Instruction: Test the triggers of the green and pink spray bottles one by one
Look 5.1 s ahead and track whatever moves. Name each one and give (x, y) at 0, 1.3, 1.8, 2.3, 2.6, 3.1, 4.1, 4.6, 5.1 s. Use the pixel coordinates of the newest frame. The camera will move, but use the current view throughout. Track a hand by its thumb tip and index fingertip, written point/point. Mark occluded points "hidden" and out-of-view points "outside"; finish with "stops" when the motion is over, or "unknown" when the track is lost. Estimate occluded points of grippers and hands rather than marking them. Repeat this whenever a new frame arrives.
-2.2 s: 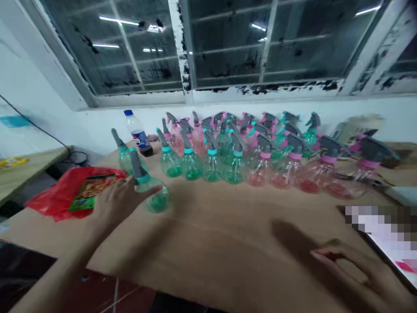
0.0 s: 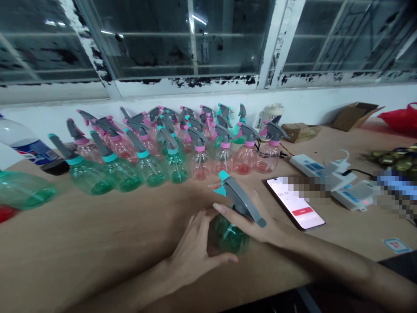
green spray bottle: (233, 228) (220, 216) stops
left hand: (233, 257)/(220, 212) (197, 209)/(198, 197) (197, 210)/(198, 198) (198, 210)/(199, 200) (198, 211)/(199, 199) (198, 210)/(199, 199) (196, 210)/(199, 199) (196, 209)/(199, 199) (198, 210)/(201, 202)
right hand: (218, 208)/(215, 192) (208, 198)/(205, 194) (207, 200)/(200, 189) (208, 202)/(204, 193) (208, 199)/(209, 198) (207, 202)/(201, 194) (206, 202)/(201, 191) (208, 199)/(210, 198) (205, 206)/(199, 190)

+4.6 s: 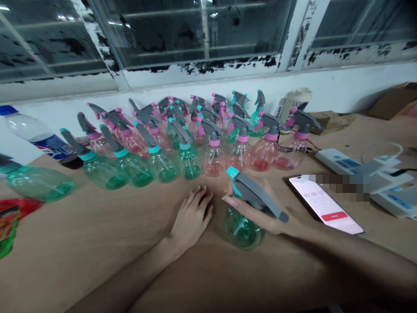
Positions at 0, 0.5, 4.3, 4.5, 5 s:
green spray bottle: (246, 223) (245, 223) (71, 177) stops
green spray bottle: (101, 168) (101, 168) (210, 214) (258, 228) (276, 247)
left hand: (210, 207)/(213, 196) (212, 208)/(215, 199) (228, 229)/(198, 206) (273, 254)/(227, 217) (287, 289)/(239, 232)
right hand: (229, 202)/(231, 201) (227, 211)/(219, 191) (303, 236)/(293, 225) (278, 247)/(269, 198) (259, 242)/(256, 192)

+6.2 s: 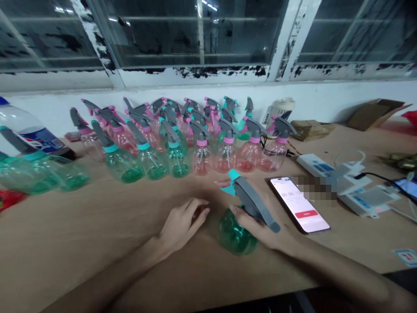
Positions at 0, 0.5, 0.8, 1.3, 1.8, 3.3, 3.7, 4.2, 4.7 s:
green spray bottle: (239, 227) (238, 220) (238, 218) (238, 214) (236, 211) (234, 211) stops
left hand: (205, 210)/(207, 208) (203, 209)/(207, 203) (203, 208)/(204, 197) (203, 208)/(203, 195) unknown

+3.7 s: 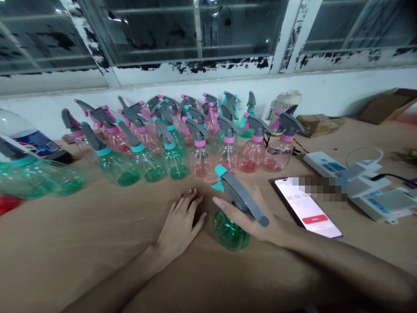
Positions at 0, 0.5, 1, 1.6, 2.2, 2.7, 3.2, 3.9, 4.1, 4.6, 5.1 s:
green spray bottle: (233, 223) (231, 222) (232, 224) (231, 225) (231, 226) (231, 226) (228, 227) (211, 252) (185, 261) (89, 237) (85, 195)
left hand: (202, 213)/(202, 198) (201, 214)/(202, 200) (202, 214)/(203, 199) (202, 214)/(202, 200) (202, 215)/(204, 201) (202, 214)/(202, 200) (202, 215)/(202, 201) (198, 255)/(199, 230) (196, 283)/(183, 237) (95, 251)/(67, 230) unknown
right hand: (219, 203)/(233, 203) (217, 204)/(212, 189) (219, 201)/(219, 198) (218, 205)/(214, 188) (219, 202)/(215, 195) (219, 205)/(213, 192) (219, 204)/(213, 194) (192, 233)/(190, 210) (144, 292)/(154, 218) (100, 298)/(117, 209) (189, 262)/(188, 250)

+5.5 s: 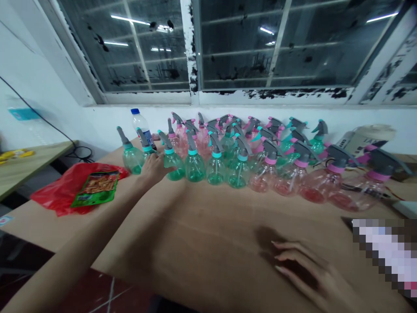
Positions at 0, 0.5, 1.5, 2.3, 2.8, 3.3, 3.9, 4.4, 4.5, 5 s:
green spray bottle: (194, 164) (194, 164) (233, 210) (309, 248) (298, 232) (297, 227) (302, 227) stops
left hand: (176, 166)/(165, 157) (186, 164)/(176, 154) (248, 220)/(224, 202) (287, 245)/(272, 225) (247, 207)/(248, 201) stops
right hand: (285, 269)/(277, 263) (288, 271)/(279, 252) (273, 242)/(268, 199) (295, 218)/(300, 196) (288, 208)/(284, 191) (292, 205)/(278, 193) (295, 201)/(292, 200) (296, 199)/(295, 200) (296, 199)/(294, 194) (296, 201)/(285, 189)

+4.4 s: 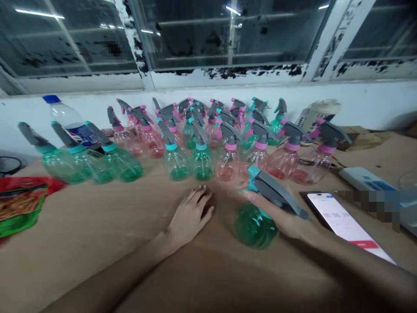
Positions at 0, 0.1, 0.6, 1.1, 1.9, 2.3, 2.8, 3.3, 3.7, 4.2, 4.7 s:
right hand: (245, 193)/(245, 194) (245, 193)/(243, 188) (246, 194)/(235, 182) (247, 192)/(251, 203) (248, 192)/(246, 195) (245, 194)/(246, 197) (247, 195)/(241, 184) (247, 195)/(246, 195) (247, 196)/(244, 195) (245, 194)/(254, 207) (246, 196)/(242, 194)

